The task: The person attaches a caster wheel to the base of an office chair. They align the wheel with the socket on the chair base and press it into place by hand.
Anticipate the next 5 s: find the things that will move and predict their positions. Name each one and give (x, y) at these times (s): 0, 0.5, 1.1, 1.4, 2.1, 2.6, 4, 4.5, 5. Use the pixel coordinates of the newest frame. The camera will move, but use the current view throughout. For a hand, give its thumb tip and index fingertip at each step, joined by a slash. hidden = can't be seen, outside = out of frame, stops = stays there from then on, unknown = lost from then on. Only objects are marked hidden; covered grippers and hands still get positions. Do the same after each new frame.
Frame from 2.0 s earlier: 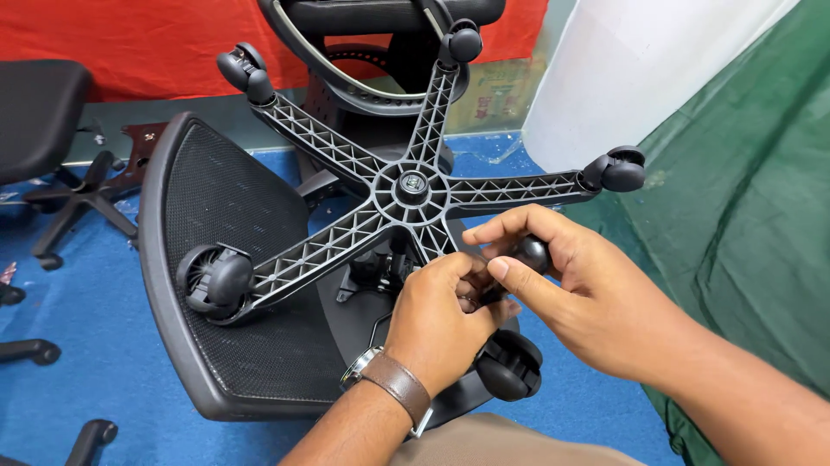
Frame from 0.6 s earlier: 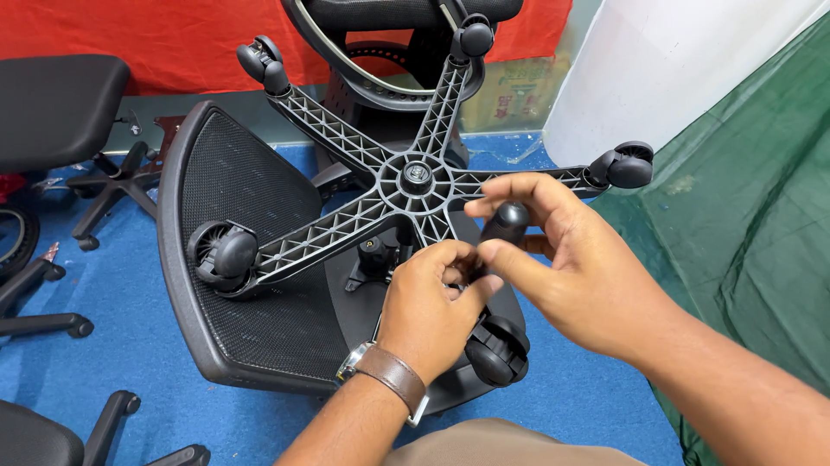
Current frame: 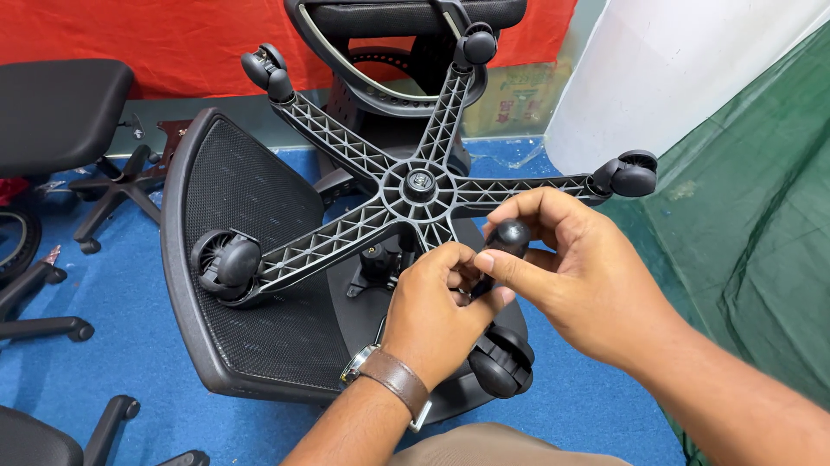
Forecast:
black-handled screwdriver: (501, 251) (504, 254) (497, 239) (493, 178) (435, 146) (423, 152) (454, 171) (422, 159) (430, 162)
left hand: (503, 298)/(477, 282) (507, 289)/(490, 269) (508, 289)/(482, 278) (486, 238)/(489, 228) (438, 192)/(436, 186) (444, 193)/(421, 177) (463, 198)/(458, 184) (436, 189)/(429, 177) (438, 189)/(430, 181)
right hand: (488, 258)/(491, 221) (495, 262)/(469, 216) (489, 256)/(483, 216) (486, 186)/(484, 149) (426, 158)/(429, 131) (415, 162)/(422, 137) (436, 152)/(438, 111) (411, 165)/(409, 141) (415, 168)/(408, 129)

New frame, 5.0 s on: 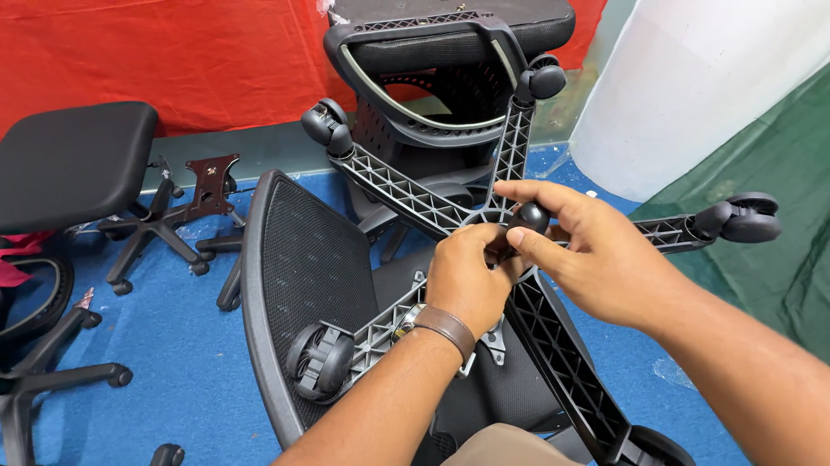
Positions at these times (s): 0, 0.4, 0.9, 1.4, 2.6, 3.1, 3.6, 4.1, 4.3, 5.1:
right hand: (509, 239)/(493, 192) (520, 233)/(506, 198) (518, 239)/(509, 201) (508, 239)/(505, 204) (510, 240)/(504, 210) (520, 227)/(510, 196) (509, 229)/(514, 198) (511, 233)/(512, 202) (520, 228)/(511, 193) (525, 224)/(511, 197)

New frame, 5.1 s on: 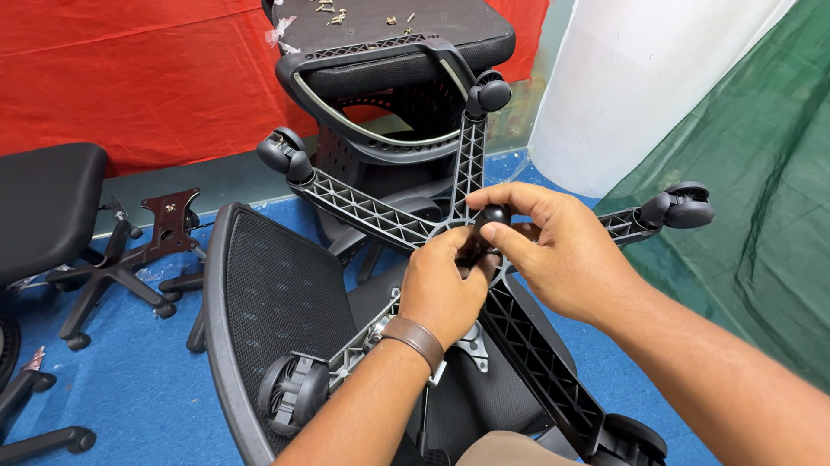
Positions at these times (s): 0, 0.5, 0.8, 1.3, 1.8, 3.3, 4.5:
black-handled screwdriver: (484, 230) (489, 231) (489, 175) (461, 219) (471, 218) (448, 219) (442, 228)
left hand: (496, 258)/(487, 240) (496, 264)/(494, 243) (481, 230)/(482, 212) (465, 259)/(462, 248) (467, 260)/(454, 242) (454, 255)/(447, 237) (457, 252)/(451, 225)
right hand: (487, 235)/(472, 210) (481, 239)/(483, 216) (486, 177)/(478, 152) (454, 231)/(449, 198) (451, 235)/(457, 202) (451, 226)/(443, 196) (441, 230)/(425, 201)

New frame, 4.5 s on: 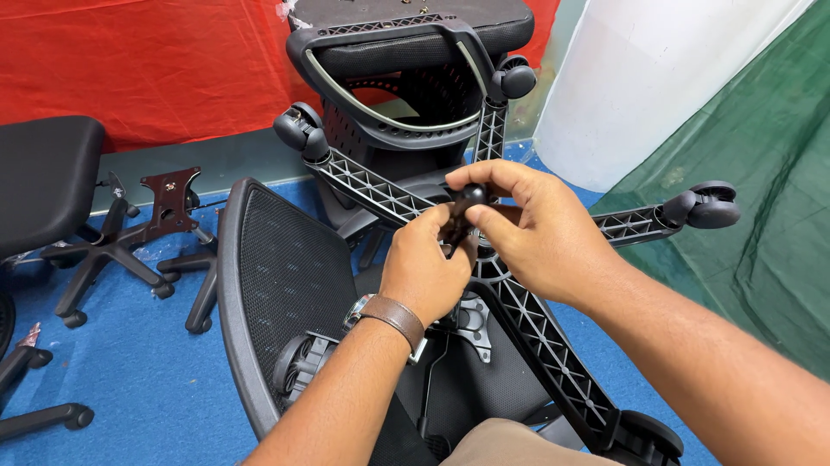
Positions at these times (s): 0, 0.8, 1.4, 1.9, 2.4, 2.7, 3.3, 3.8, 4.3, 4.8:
black-handled screwdriver: (464, 211) (477, 205) (477, 207) (471, 202) (472, 211) (477, 203) (486, 204) (492, 146) (462, 175) (458, 175)
left hand: (478, 237)/(471, 209) (476, 242)/(469, 220) (478, 241)/(469, 223) (477, 240)/(460, 221) (486, 240)/(464, 218) (479, 240)/(456, 229) (484, 245)/(479, 224) (493, 205)/(479, 191) (467, 224)/(450, 207) (473, 208)/(456, 200)
right hand: (466, 213)/(449, 183) (457, 220)/(474, 192) (469, 218)/(459, 182) (462, 218)/(460, 182) (468, 213)/(462, 192) (475, 212)/(473, 183) (471, 203)/(481, 196) (488, 145)/(494, 122) (458, 185)/(454, 153) (448, 181)/(438, 154)

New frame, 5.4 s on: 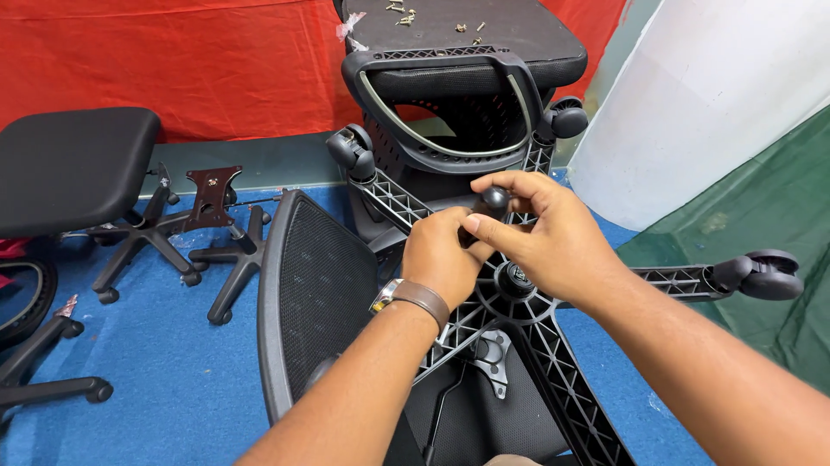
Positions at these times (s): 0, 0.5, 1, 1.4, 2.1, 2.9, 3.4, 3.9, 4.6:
black-handled screwdriver: (486, 210) (487, 211) (488, 211) (489, 203) (484, 204) (490, 157) (474, 196) (478, 202) (481, 200)
left hand: (496, 241)/(482, 228) (497, 244)/(471, 232) (494, 249)/(477, 230) (481, 237)/(471, 224) (492, 236)/(485, 222) (492, 207)/(485, 197) (479, 235)/(476, 222) (485, 241)/(478, 223) (489, 232)/(481, 219)
right hand: (473, 224)/(477, 191) (472, 223)/(479, 202) (467, 218)/(473, 202) (473, 216)/(476, 188) (477, 212)/(475, 175) (479, 164)/(475, 143) (464, 209)/(457, 183) (456, 213)/(469, 176) (467, 213)/(464, 187)

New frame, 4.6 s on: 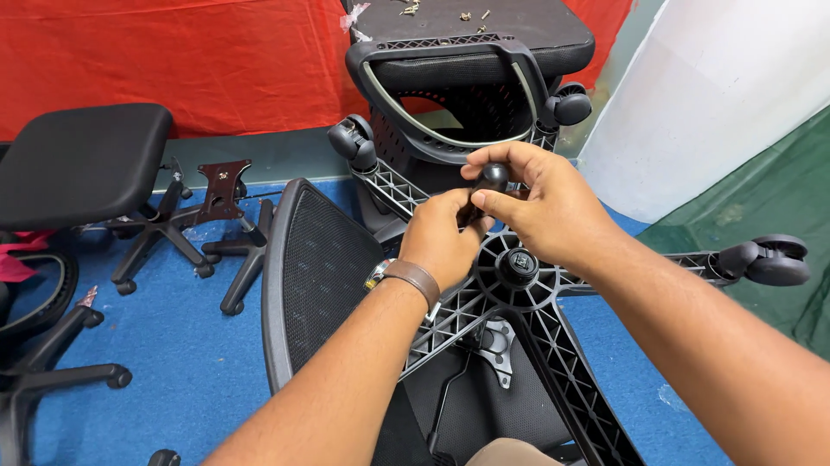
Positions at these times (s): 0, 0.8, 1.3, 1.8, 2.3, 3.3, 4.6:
left hand: (495, 218)/(487, 206) (494, 218)/(489, 202) (490, 225)/(481, 208) (500, 227)/(475, 220) (492, 219)/(481, 207) (501, 231)/(488, 213) (503, 222)/(488, 213)
right hand: (472, 199)/(468, 173) (477, 193)/(467, 170) (486, 191)/(478, 167) (481, 198)/(481, 171) (479, 190)/(473, 158) (480, 196)/(487, 163) (480, 202)/(479, 173)

